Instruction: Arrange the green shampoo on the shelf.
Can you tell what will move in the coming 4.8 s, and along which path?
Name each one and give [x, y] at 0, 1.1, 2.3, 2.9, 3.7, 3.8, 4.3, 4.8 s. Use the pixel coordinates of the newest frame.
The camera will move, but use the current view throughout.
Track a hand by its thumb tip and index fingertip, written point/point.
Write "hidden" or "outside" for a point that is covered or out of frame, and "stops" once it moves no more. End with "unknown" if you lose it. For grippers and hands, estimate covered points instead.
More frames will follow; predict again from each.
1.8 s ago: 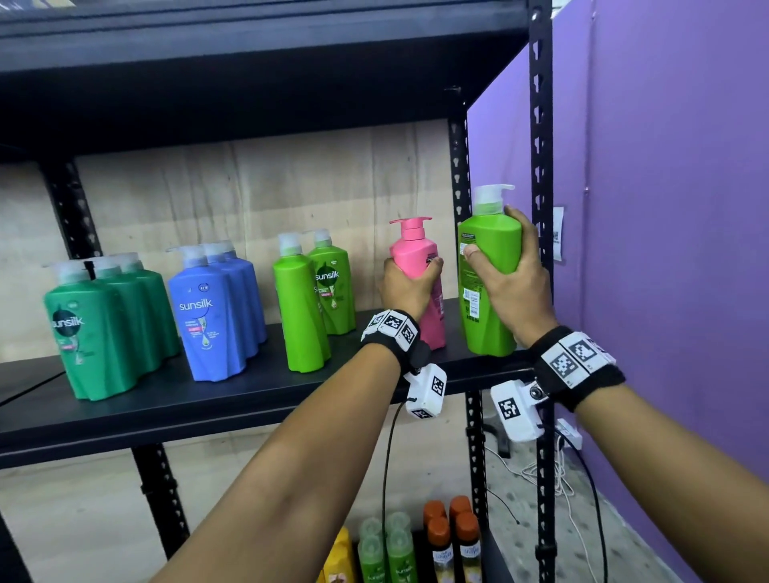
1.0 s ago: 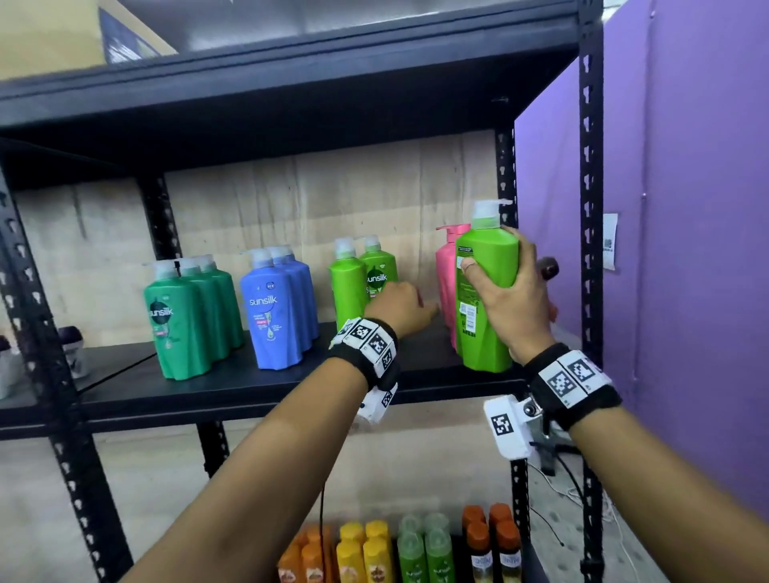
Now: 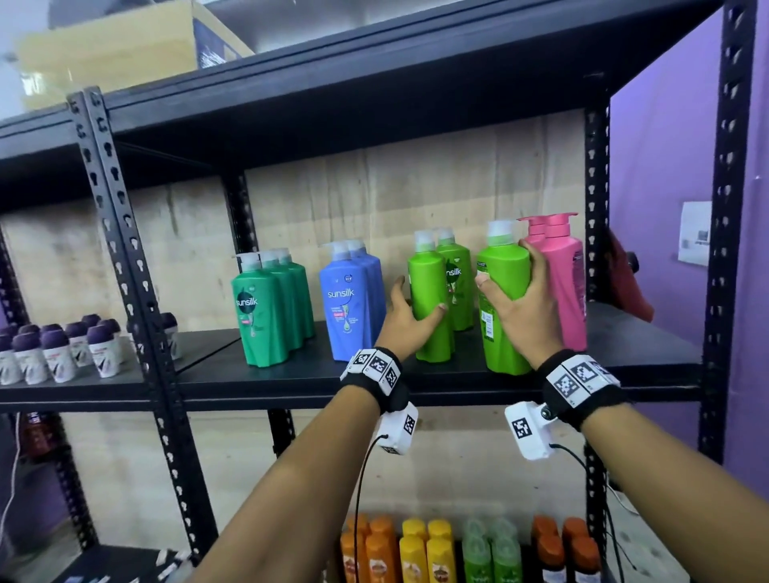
lime green shampoo pump bottle: [506, 303] [473, 302] stops
lime green shampoo pump bottle: [430, 302] [417, 301] [414, 303] [416, 303] [413, 304] [414, 304] [409, 304] [417, 300]
left hand: [445, 307]/[402, 278] [428, 312]/[396, 298] [416, 303]/[403, 298] [400, 250]/[390, 249] [385, 234]/[400, 246] [386, 234]/[401, 245] [420, 288]/[401, 270] [428, 287]/[406, 271]
right hand: [480, 277]/[522, 246] [467, 300]/[494, 291] [462, 315]/[491, 292] [466, 303]/[489, 290] [466, 304]/[487, 293] [465, 304]/[487, 293] [471, 299]/[486, 289] [473, 300]/[488, 290]

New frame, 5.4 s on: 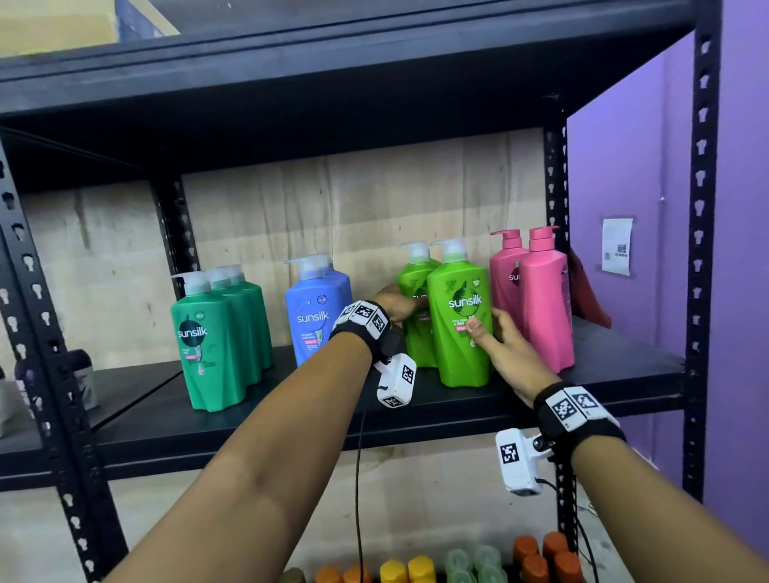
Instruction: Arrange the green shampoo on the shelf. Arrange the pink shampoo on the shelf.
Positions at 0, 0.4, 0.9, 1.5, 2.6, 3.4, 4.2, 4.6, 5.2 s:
lime green shampoo pump bottle: [460, 319] [461, 319] [460, 318] [460, 320] [436, 318] [436, 317] [444, 307] stops
left hand: [436, 298]/[426, 302] [432, 299]/[426, 307] [426, 299]/[419, 299] [433, 300]/[433, 309] [433, 371]/[418, 356] [431, 371]/[413, 369] [488, 339]/[474, 351] [517, 335]/[501, 349] [517, 318]/[497, 336]
right hand: [469, 319]/[473, 307] [468, 319]/[473, 307] [469, 318]/[473, 307] [470, 332]/[469, 310] [450, 347]/[449, 330] [450, 349]/[458, 337] [556, 312]/[562, 328] [545, 309]/[582, 268] [538, 318]/[582, 272]

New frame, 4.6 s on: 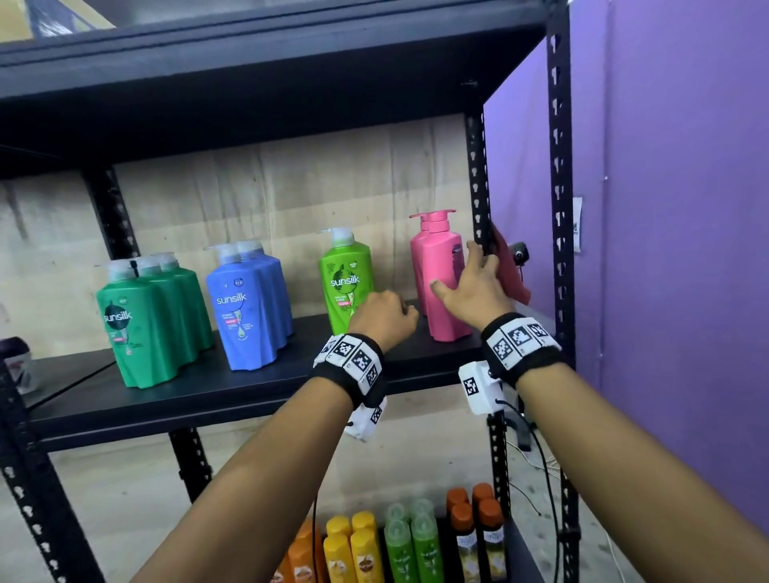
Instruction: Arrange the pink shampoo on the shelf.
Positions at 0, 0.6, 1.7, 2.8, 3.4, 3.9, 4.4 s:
pink shampoo pump bottle: [443, 281] [453, 280] [499, 275] [500, 275] [496, 276] [473, 280] [455, 279]
pink shampoo pump bottle: [419, 270] [419, 270] [438, 268] [443, 272] [442, 272] [427, 267] [427, 267]
left hand: [411, 308]/[401, 321] [415, 293]/[400, 309] [449, 243]/[415, 237] [452, 244]/[420, 239] [445, 263]/[410, 249] [468, 313]/[444, 294] [457, 316]/[438, 297]
right hand: [434, 284]/[470, 247] [434, 292]/[475, 250] [482, 286]/[519, 252] [482, 285]/[519, 255] [488, 286]/[522, 258] [479, 284]/[487, 267] [475, 290]/[474, 282]

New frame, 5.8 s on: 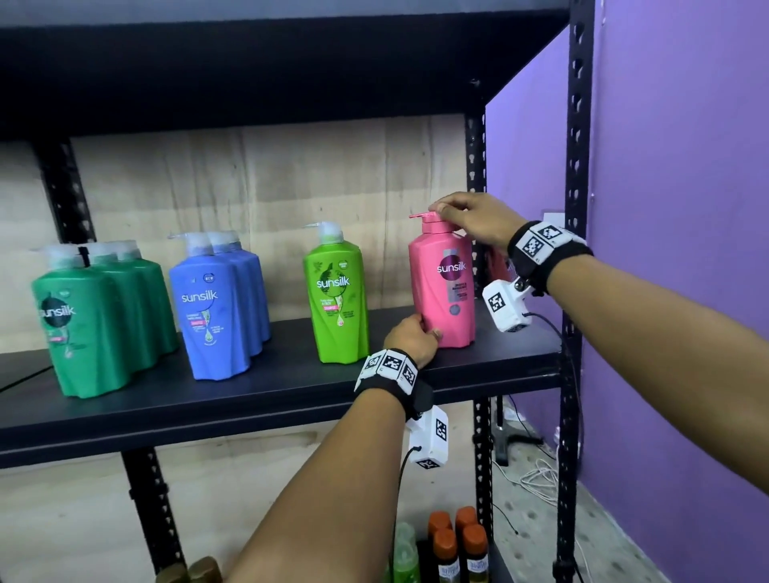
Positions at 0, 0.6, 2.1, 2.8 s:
right hand: [436, 207]/[430, 212] [443, 209]/[433, 212] [442, 220]/[438, 205] [444, 287]/[462, 261]

